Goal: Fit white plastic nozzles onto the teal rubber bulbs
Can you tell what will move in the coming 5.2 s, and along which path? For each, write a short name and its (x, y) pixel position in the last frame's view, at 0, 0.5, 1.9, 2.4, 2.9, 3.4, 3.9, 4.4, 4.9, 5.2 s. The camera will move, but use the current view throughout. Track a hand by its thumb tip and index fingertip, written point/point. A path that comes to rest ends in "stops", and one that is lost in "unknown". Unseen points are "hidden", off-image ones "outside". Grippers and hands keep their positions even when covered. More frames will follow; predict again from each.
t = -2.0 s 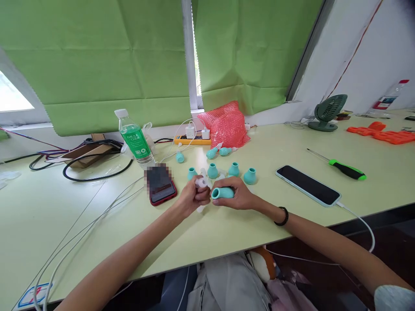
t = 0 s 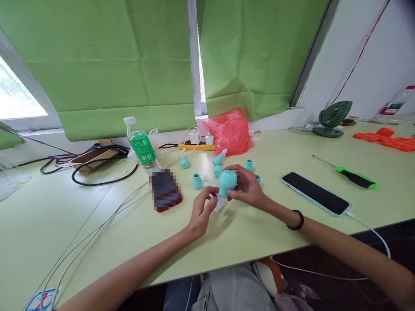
teal rubber bulb: (227, 181) (228, 183) (231, 194) (229, 196) (230, 196) (229, 196) (230, 196) (229, 197) (229, 200) (231, 195)
white plastic nozzle: (220, 203) (213, 194) (216, 190) stops
left hand: (217, 197)/(221, 193) (219, 193)/(219, 198) (214, 194)/(219, 184) (215, 193)/(217, 194) (214, 193)/(218, 191) (215, 194)/(215, 194) (213, 195)/(215, 194) (213, 195)/(215, 194) (215, 198)/(212, 200) (215, 196)/(214, 197)
right hand: (227, 193)/(227, 172) (224, 192)/(226, 181) (223, 197)/(221, 188) (224, 196)/(223, 190) (223, 196)/(222, 190) (224, 196)/(223, 191) (225, 196)/(223, 192) (226, 198)/(223, 195) (225, 200)/(222, 197) (225, 197)/(223, 191)

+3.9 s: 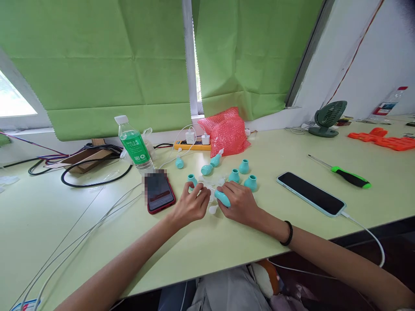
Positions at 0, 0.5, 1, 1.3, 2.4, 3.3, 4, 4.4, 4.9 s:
teal rubber bulb: (222, 199) (223, 200) (222, 202) (224, 197) (224, 199) (229, 188) (225, 197) (227, 200) (237, 187)
white plastic nozzle: (211, 192) (211, 194) (211, 197) (212, 194) (211, 193) hidden (209, 195) (210, 201) (213, 198)
left hand: (207, 197)/(210, 196) (207, 197)/(209, 196) (209, 200)/(206, 202) (210, 198)/(208, 198) (211, 196)/(211, 196) (207, 191)/(207, 192) (207, 193)/(207, 195) (213, 192)/(202, 211) (213, 192)/(206, 210)
right hand: (220, 198)/(218, 193) (221, 199)/(218, 196) (220, 202)/(217, 199) (220, 199)/(218, 193) (220, 199)/(218, 194) (224, 190)/(224, 184) (216, 202)/(216, 194) (216, 211)/(217, 206) (228, 194)/(224, 189)

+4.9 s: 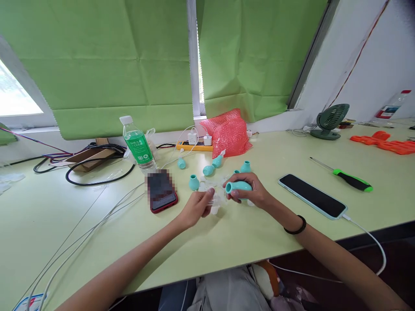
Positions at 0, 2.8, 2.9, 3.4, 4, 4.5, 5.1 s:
teal rubber bulb: (239, 187) (229, 169) stops
teal rubber bulb: (182, 164) (212, 220) (212, 220) (212, 218) (211, 216) (206, 202) (212, 214)
white plastic nozzle: hidden (222, 218) (222, 218) (221, 213) (223, 199) (214, 192) (224, 209)
left hand: (215, 193)/(208, 210) (215, 228)/(224, 217) (215, 227)/(224, 217) (213, 227)/(221, 216) (216, 218)/(219, 205) (213, 199)/(213, 194) (224, 215)/(222, 206)

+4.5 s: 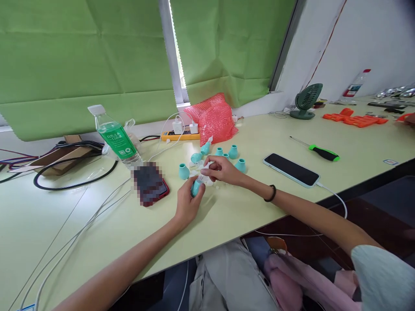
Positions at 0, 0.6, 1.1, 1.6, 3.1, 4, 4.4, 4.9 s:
teal rubber bulb: (196, 187) (204, 198) (199, 194) (196, 196) (195, 196) (200, 194) (206, 200) (204, 194)
white plastic nozzle: (204, 177) (215, 193) (201, 179) (196, 180) (197, 178) (207, 180) (212, 187) (209, 163)
left hand: (203, 184)/(203, 180) (215, 198)/(213, 190) (203, 183)/(206, 182) (198, 183)/(199, 184) (199, 181)/(200, 185) (208, 191)/(205, 192) (216, 198)/(209, 205) (213, 194)/(211, 184)
right hand: (201, 172)/(206, 171) (212, 157)/(222, 172) (208, 172)/(207, 171) (204, 183)/(201, 183) (205, 181)/(203, 182) (205, 170)/(209, 180) (205, 182)/(220, 188) (207, 163)/(212, 164)

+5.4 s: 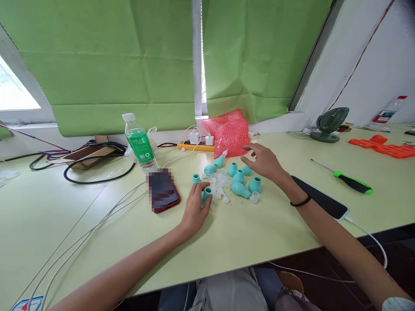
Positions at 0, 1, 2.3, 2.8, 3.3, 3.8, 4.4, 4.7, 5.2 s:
teal rubber bulb: (219, 162) (229, 148) (228, 208) (228, 212) (230, 206) (231, 202) (231, 195) (242, 185) (237, 184)
white plastic nozzle: (225, 154) (223, 136) (217, 196) (216, 197) (217, 196) (218, 193) (220, 180) (228, 167) (224, 170)
left hand: (210, 195)/(211, 186) (211, 199)/(207, 189) (212, 203)/(216, 205) (214, 205)/(214, 211) (214, 203)/(216, 207) (216, 202)/(219, 200) (221, 191)/(218, 193) (220, 177)/(220, 181) (210, 164)/(214, 163)
right hand: (242, 158)/(242, 150) (226, 152)/(225, 150) (225, 197)/(225, 199) (224, 197)/(226, 205) (224, 200)/(226, 202) (225, 196)/(226, 197) (228, 184)/(230, 189) (233, 167)/(230, 178) (223, 182)/(229, 178)

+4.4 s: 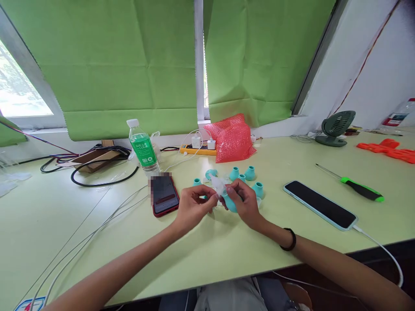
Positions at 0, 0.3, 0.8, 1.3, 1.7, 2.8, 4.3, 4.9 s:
teal rubber bulb: (234, 175) (234, 175) (234, 175) (234, 175) (234, 175) (234, 175) (234, 175) (224, 169)
teal rubber bulb: (207, 203) (207, 203) (207, 203) (207, 203) (207, 203) (207, 203) (198, 172) (200, 176)
teal rubber bulb: (230, 201) (241, 191) (236, 190) (233, 200) (234, 195) (276, 167) hidden hidden
teal rubber bulb: (197, 182) (197, 182) (197, 182) (197, 182) (197, 182) (197, 182) (190, 175) (190, 174)
teal rubber bulb: (242, 195) (242, 195) (242, 195) (242, 195) (242, 195) (242, 195) (237, 189) (240, 183)
white plastic nozzle: (219, 186) (226, 173) (222, 175) (220, 199) (222, 191) hidden hidden hidden
left hand: (220, 196)/(217, 199) (220, 183)/(220, 187) (211, 169)/(215, 168) (219, 164)/(210, 189) (230, 181)/(215, 195) (217, 179)/(215, 169) (205, 169)/(194, 171) (206, 178)/(205, 171)
right hand: (228, 189)/(230, 195) (233, 173)/(230, 184) (223, 187)/(229, 183) (220, 211)/(224, 201) (221, 200)/(225, 192) (271, 160)/(272, 157) (243, 194)/(240, 188) (226, 164)/(219, 162)

